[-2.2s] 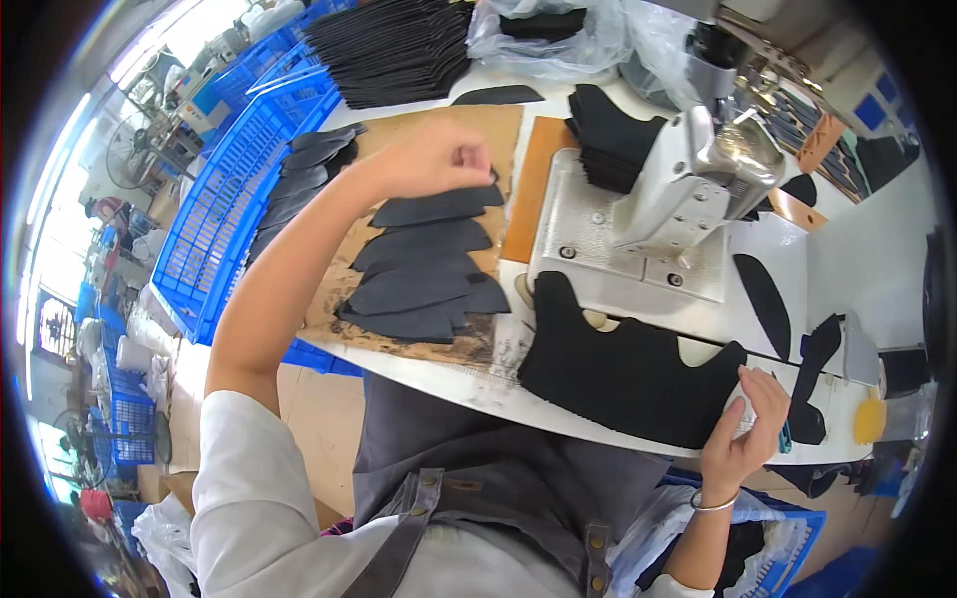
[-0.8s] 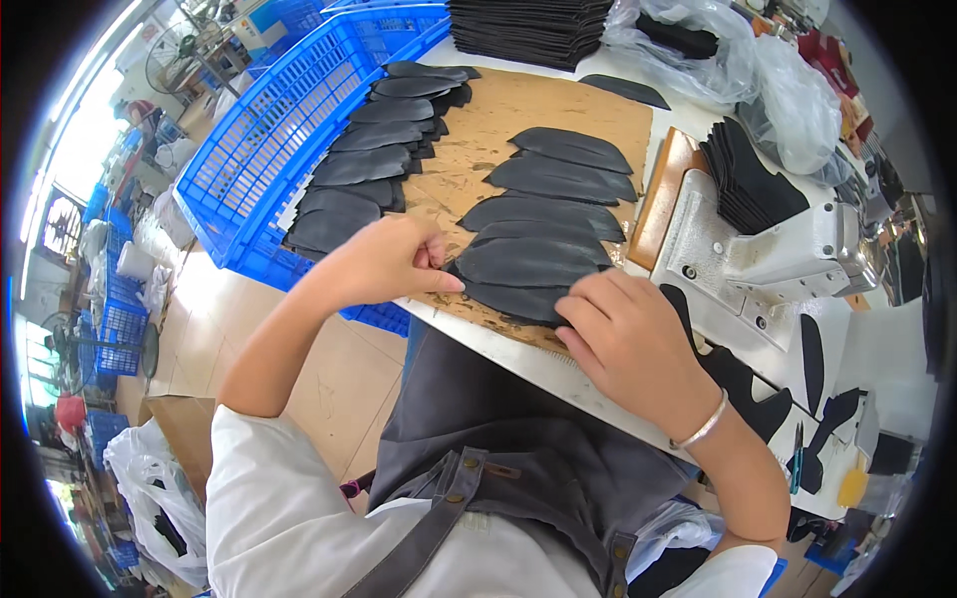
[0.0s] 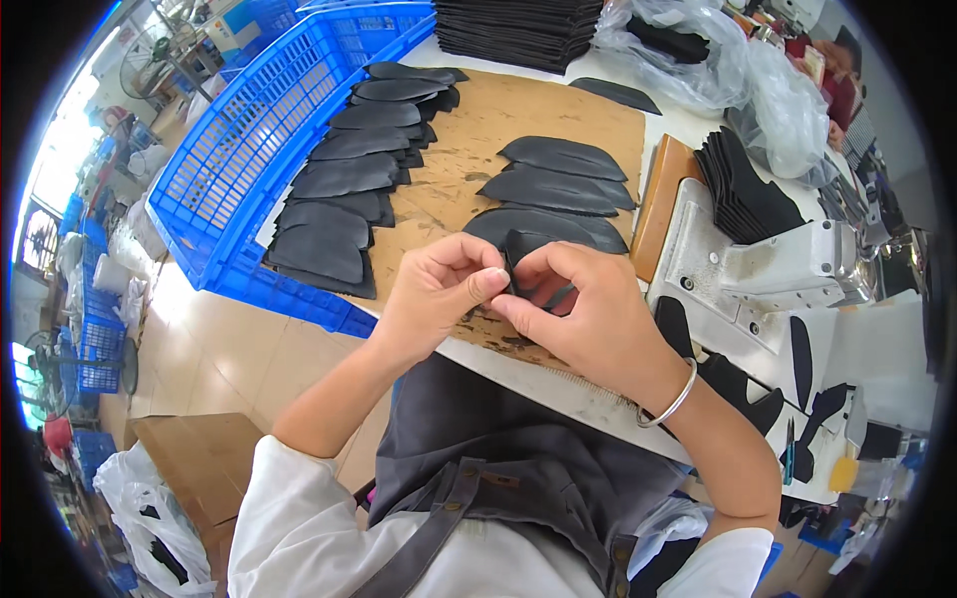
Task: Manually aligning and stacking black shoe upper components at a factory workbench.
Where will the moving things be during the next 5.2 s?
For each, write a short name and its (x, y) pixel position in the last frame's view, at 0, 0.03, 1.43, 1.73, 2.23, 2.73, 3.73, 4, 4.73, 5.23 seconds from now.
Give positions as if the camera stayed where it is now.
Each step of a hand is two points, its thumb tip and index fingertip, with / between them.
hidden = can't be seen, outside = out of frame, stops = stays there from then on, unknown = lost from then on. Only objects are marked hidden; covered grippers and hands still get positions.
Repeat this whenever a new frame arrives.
small curved black reinforcement piece: (523, 262) (525, 262) (560, 271) (699, 276) (775, 386) (712, 434) (700, 434) (698, 434) (700, 434) (692, 425)
left hand: (496, 270)/(493, 267) (498, 270)/(496, 268) (443, 286)/(433, 284) (427, 287)/(451, 279) (554, 327)/(565, 248) (704, 416)/(685, 396) (684, 435)/(684, 392) (682, 433)/(683, 392) (682, 435)/(683, 394) (672, 412)/(655, 392)
right hand: (506, 308)/(530, 289) (508, 305)/(531, 290) (599, 259)/(607, 268) (757, 279)/(747, 287) (820, 396)/(802, 382) (749, 455)/(751, 451) (726, 452)/(732, 463) (722, 452)/(731, 463) (722, 458)/(742, 456) (679, 463)/(688, 449)

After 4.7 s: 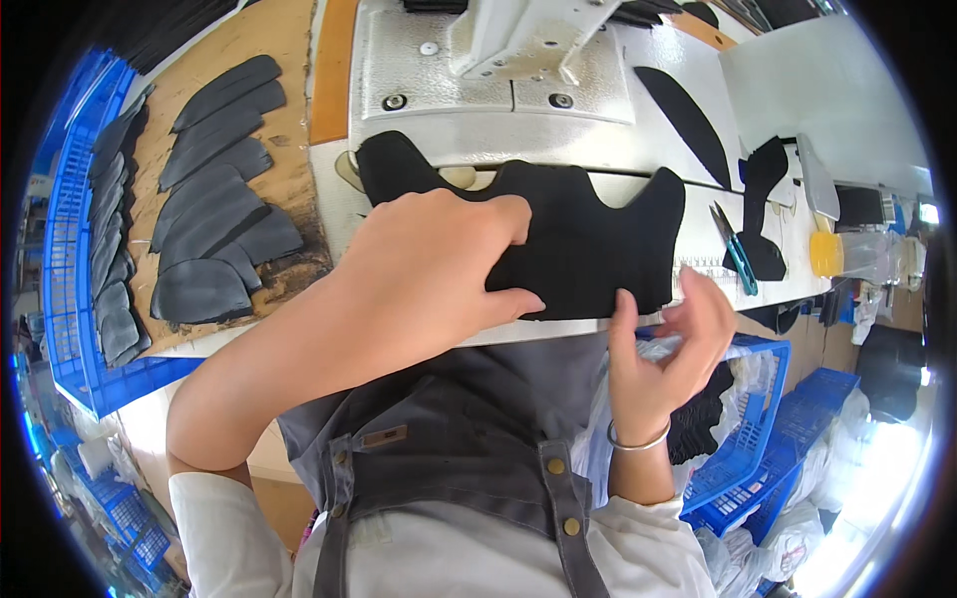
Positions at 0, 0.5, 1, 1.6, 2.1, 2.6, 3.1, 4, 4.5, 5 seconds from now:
small curved black reinforcement piece: (565, 284) (527, 278) (526, 282) (627, 285) (632, 281) (619, 285) (616, 289) (615, 292) (625, 296) (625, 296)
left hand: (525, 303)/(492, 246) (483, 281)/(435, 267) (465, 292)/(444, 260) (563, 368)/(622, 238) (575, 365)/(622, 228) (551, 384)/(605, 275) (531, 378)/(601, 305) (524, 375)/(595, 311) (559, 375)/(617, 284) (539, 372)/(638, 321)
right hand: (623, 304)/(650, 293) (561, 333)/(553, 314) (567, 338)/(555, 313) (672, 284)/(674, 260) (658, 276)/(671, 248) (642, 286)/(648, 280) (648, 299)/(655, 298) (640, 300)/(651, 291) (644, 298)/(678, 227) (660, 289)/(689, 234)

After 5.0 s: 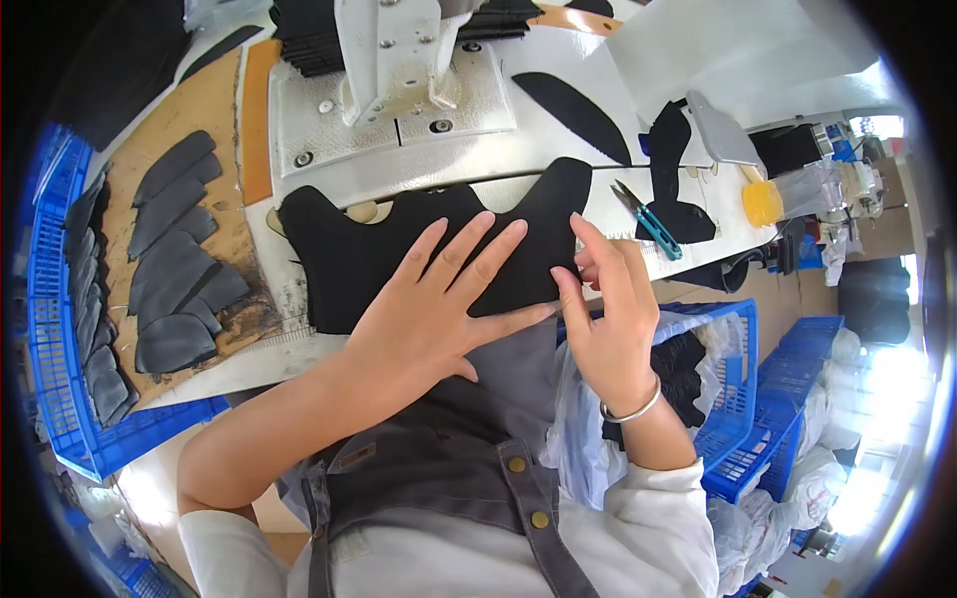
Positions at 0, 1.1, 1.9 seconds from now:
large black notched shoe upper: (419, 232) (499, 4) (325, 11)
left hand: (471, 373)/(548, 307) outside (194, 231)/(193, 217)
right hand: (566, 273)/(576, 215) (522, 269)/(514, 242) (545, 259)/(525, 238)

